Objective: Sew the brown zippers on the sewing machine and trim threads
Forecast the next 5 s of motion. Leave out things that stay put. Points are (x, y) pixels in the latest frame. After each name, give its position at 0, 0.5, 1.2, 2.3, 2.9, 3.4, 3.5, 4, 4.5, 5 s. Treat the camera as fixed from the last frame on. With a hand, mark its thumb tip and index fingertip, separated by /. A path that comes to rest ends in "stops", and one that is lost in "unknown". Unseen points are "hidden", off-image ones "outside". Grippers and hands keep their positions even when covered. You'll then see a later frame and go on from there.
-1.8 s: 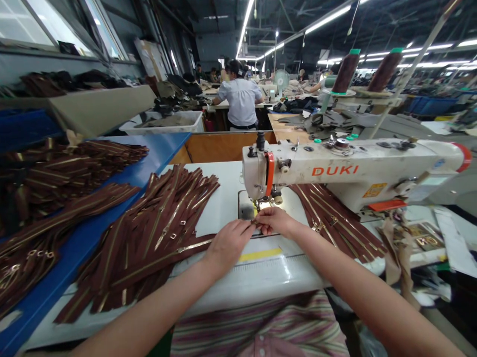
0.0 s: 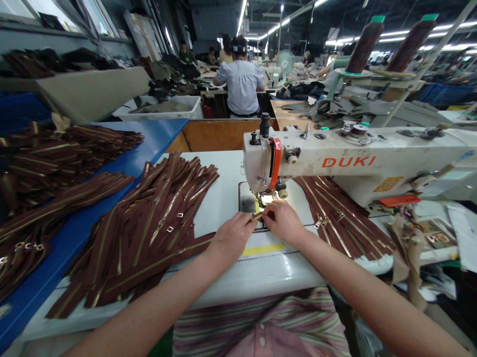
brown zipper with gold teeth: (184, 250) (253, 264) (254, 263) (261, 266) (265, 266) (266, 263) (266, 264) (266, 264) (265, 264) (269, 262)
left hand: (249, 228)/(258, 226) (254, 225)/(261, 229) (250, 230)/(262, 226) (254, 225)/(263, 216) (256, 218)/(263, 215) (257, 216)/(263, 214) (256, 217)/(263, 214) (256, 219)/(263, 216) (257, 219)/(261, 218) (267, 255)/(274, 246)
right hand: (265, 216)/(263, 218) (264, 213)/(261, 215) (265, 211)/(261, 213) (265, 229)/(262, 230) (266, 220)/(266, 223) (265, 218)/(265, 222) (265, 218)/(265, 222) (265, 218)/(264, 221) (266, 217)/(263, 218) (275, 235)/(268, 236)

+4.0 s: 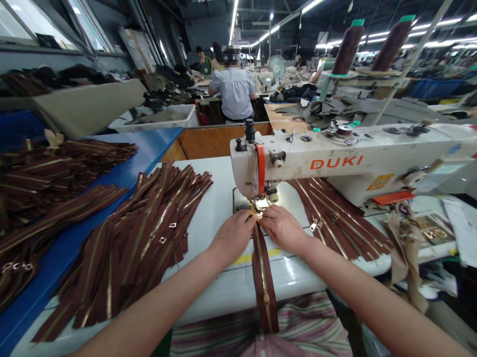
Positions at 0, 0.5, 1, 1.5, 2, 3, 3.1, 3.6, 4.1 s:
left hand: (251, 225)/(258, 222) (252, 225)/(256, 224) (262, 262)/(269, 252) (270, 273)/(275, 260) (271, 274)/(275, 269) (258, 252)/(265, 246) stops
right hand: (260, 224)/(259, 226) (261, 222)/(258, 224) (269, 241)/(263, 242) (273, 251)/(263, 250) (270, 253)/(261, 250) (276, 253)/(267, 249) (273, 255)/(266, 252) (272, 256)/(270, 257) (270, 252)/(268, 254)

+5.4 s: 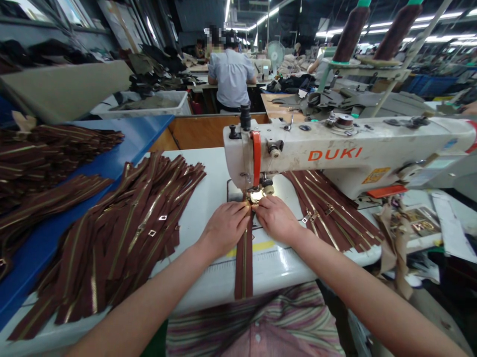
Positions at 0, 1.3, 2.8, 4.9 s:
brown zipper with gold teeth: (245, 230) (103, 178) hidden hidden
brown zipper with gold teeth: hidden (307, 210) (277, 217) hidden
left hand: (248, 217)/(252, 212) (100, 194)/(106, 199) (260, 272)/(270, 249) unknown
right hand: (256, 214)/(255, 215) (319, 214)/(317, 215) (290, 260)/(276, 253) (281, 266)/(278, 246)

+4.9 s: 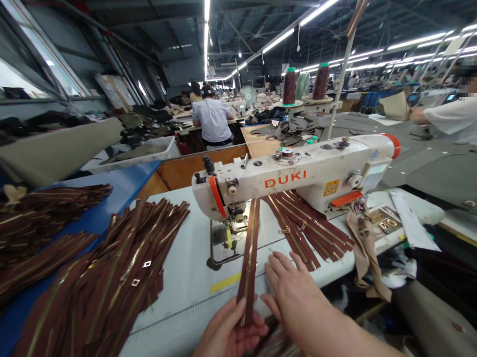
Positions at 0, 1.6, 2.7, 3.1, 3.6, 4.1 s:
brown zipper with gold teeth: hidden (268, 320) (220, 241) (226, 242) stops
right hand: (262, 291)/(260, 271) (265, 273)/(253, 278) (232, 255)/(236, 260) (235, 248)/(232, 251) (234, 246)/(230, 246) (233, 248)/(233, 251)

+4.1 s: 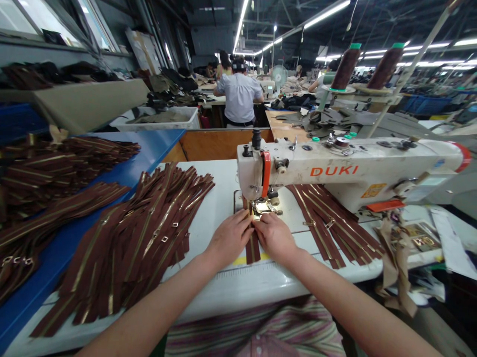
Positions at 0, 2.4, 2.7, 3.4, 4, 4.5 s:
left hand: (251, 227)/(255, 218) (256, 226)/(258, 218) (257, 232)/(257, 218) (260, 263)/(264, 253) stops
right hand: (257, 227)/(254, 229) (253, 202)/(254, 203) (266, 200)/(265, 202) (269, 255)/(261, 251) (267, 260)/(262, 258) (273, 265)/(264, 259)

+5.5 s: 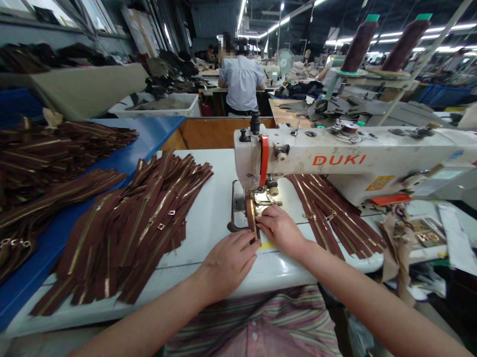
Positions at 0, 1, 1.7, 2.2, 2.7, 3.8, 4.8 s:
brown zipper with gold teeth: (250, 206) (249, 197) (250, 192) (249, 192) (243, 194) (236, 192) (233, 231)
left hand: (255, 254)/(264, 245) (255, 226)/(258, 220) (251, 216)/(254, 207) (251, 215)/(254, 207) (243, 221)/(247, 215) (244, 224)/(245, 230) (259, 253)/(270, 250)
right hand: (258, 223)/(255, 225) (256, 211)/(256, 214) (257, 210)/(256, 213) (258, 209)/(259, 214) (258, 211)/(257, 215) (255, 228)/(251, 233) (293, 247)/(289, 261)

